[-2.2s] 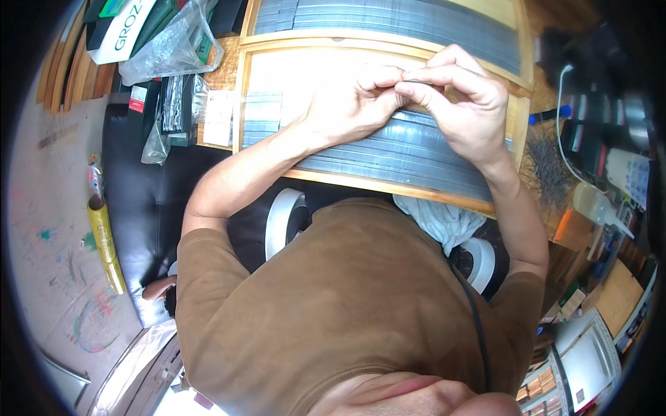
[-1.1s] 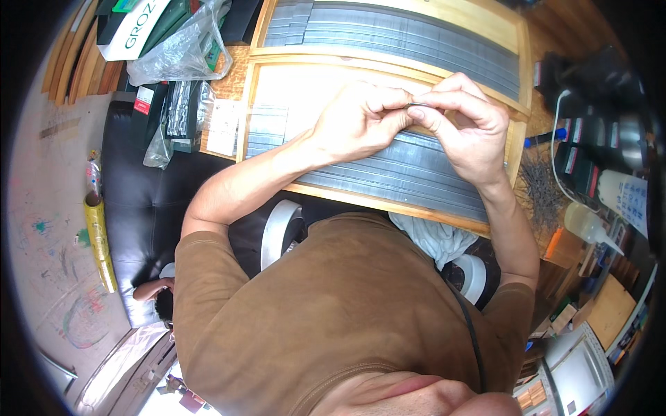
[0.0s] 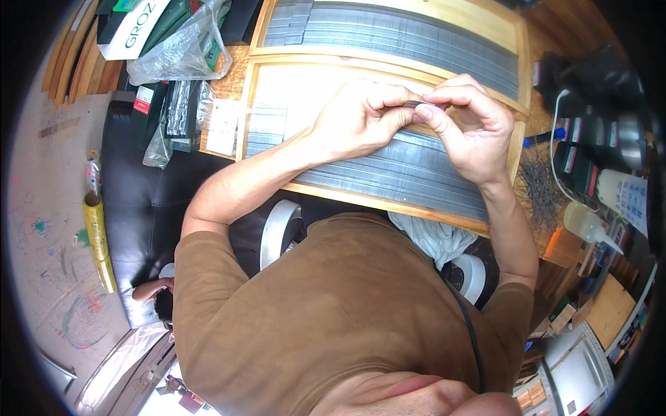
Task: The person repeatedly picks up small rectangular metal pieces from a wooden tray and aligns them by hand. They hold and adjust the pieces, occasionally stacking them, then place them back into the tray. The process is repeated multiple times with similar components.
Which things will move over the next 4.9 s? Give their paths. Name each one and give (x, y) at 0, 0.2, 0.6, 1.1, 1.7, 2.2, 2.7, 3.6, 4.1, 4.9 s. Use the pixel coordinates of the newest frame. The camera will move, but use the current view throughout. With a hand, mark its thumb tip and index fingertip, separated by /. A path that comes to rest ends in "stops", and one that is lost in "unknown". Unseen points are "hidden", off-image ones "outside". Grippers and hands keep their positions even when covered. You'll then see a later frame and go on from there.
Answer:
stack of thin grey metal pieces: (414, 104) (414, 103) (413, 103) (413, 102) (396, 98) (402, 90) (410, 89) (405, 98) stops
left hand: (421, 115)/(428, 108) (420, 116)/(430, 106) (422, 117)/(432, 107) (420, 116)/(419, 113) (417, 97)/(417, 88) (419, 103)/(419, 90) (414, 106)/(423, 94) (402, 120)/(409, 104) (402, 117)/(407, 105) (417, 114)/(421, 109)
right hand: (420, 110)/(424, 98) (421, 109)/(425, 102) (423, 109)/(426, 102) (428, 104)/(427, 103) (551, 135)/(550, 129) (426, 81)/(421, 73) (414, 97)/(409, 85) (408, 99)/(404, 86) (404, 99)/(402, 87) (409, 103)/(405, 93)

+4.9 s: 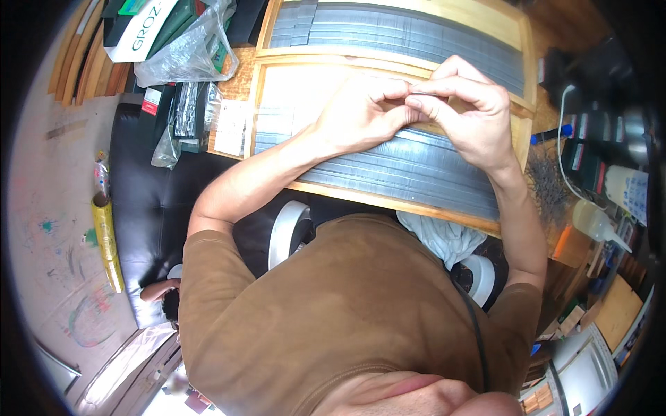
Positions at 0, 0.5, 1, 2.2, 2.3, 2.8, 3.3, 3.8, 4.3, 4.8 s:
stack of thin grey metal pieces: (410, 94) (410, 93) (415, 96) (401, 258) (396, 249) (390, 245) stops
left hand: (424, 112)/(427, 107) (420, 110)/(425, 107) (424, 111)/(427, 106) (393, 255)/(407, 251) (393, 254)/(398, 250) (391, 251)/(398, 247) stops
right hand: (415, 101)/(411, 91) (414, 103)/(412, 92) (417, 105)/(415, 88) (388, 273)/(396, 248) (391, 255)/(394, 246) (386, 254)/(387, 244) unknown

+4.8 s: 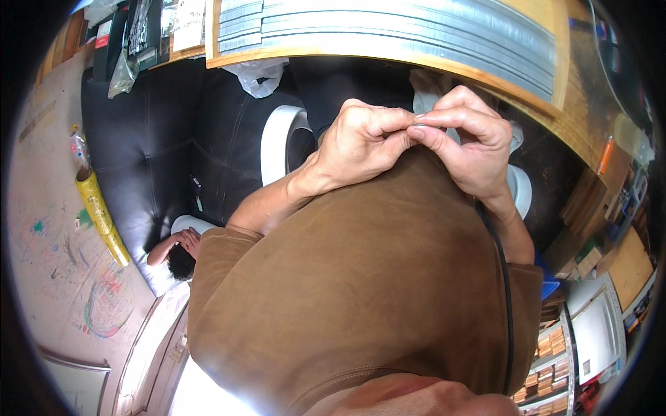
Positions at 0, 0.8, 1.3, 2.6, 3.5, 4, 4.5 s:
stack of thin grey metal pieces: (417, 125) (427, 122) (422, 114) (452, 135) (457, 113) (595, 154) (540, 162)
left hand: (419, 133)/(424, 129) (433, 136)/(434, 126) (435, 126)/(446, 107) (465, 138)/(463, 134) (462, 137)/(459, 127) (585, 150)/(589, 147) (526, 183)/(526, 176)
right hand: (415, 131)/(417, 118) (427, 126)/(431, 118) (559, 125)/(563, 122) (588, 121)/(591, 130) (463, 123)/(462, 108) (592, 154)/(603, 151) (533, 161)/(541, 154)

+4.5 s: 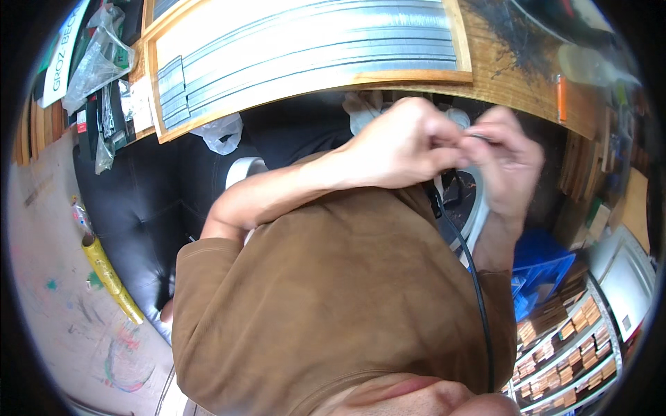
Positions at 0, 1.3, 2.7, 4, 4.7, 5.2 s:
stack of thin grey metal pieces: (473, 137) (353, 142) (354, 141) (352, 141) (353, 124) (376, 129)
left hand: (465, 165)/(465, 158) (362, 148)/(363, 143) (364, 151)/(368, 138) (362, 147)/(368, 135) (371, 135)/(375, 125) (385, 148)/(389, 143)
right hand: (464, 138)/(468, 128) (352, 146)/(347, 135) (354, 147)/(352, 134) (355, 140)/(356, 132) (545, 70)/(546, 67) (381, 132)/(379, 122)

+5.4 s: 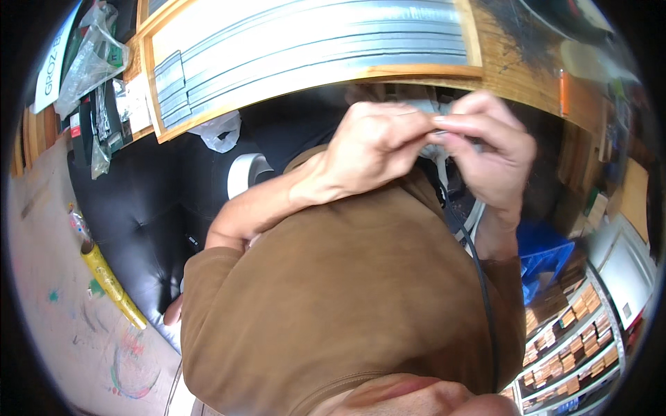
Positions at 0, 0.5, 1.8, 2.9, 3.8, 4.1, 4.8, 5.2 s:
stack of thin grey metal pieces: (436, 130) (549, 92) (367, 131) (361, 133) stops
left hand: (424, 135)/(447, 123) (542, 102)/(544, 90) (376, 136)/(374, 136) (369, 141)/(367, 144) (365, 140)/(364, 141) (369, 141)/(372, 131) stops
right hand: (437, 133)/(440, 115) (550, 93)/(556, 86) (359, 142)/(359, 124) (360, 140)/(359, 130) (358, 142)/(357, 128) (360, 141)/(360, 126) (361, 139)/(363, 128) (363, 134)/(363, 126)

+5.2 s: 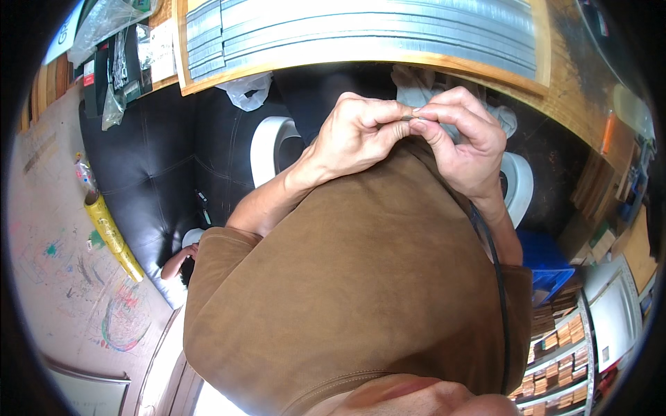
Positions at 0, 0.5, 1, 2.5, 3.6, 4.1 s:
right hand: (415, 123)/(417, 115) (436, 117)/(438, 113) (497, 124)/(500, 118) (420, 119)/(422, 110) (413, 122)/(413, 115) (411, 124)/(411, 114)

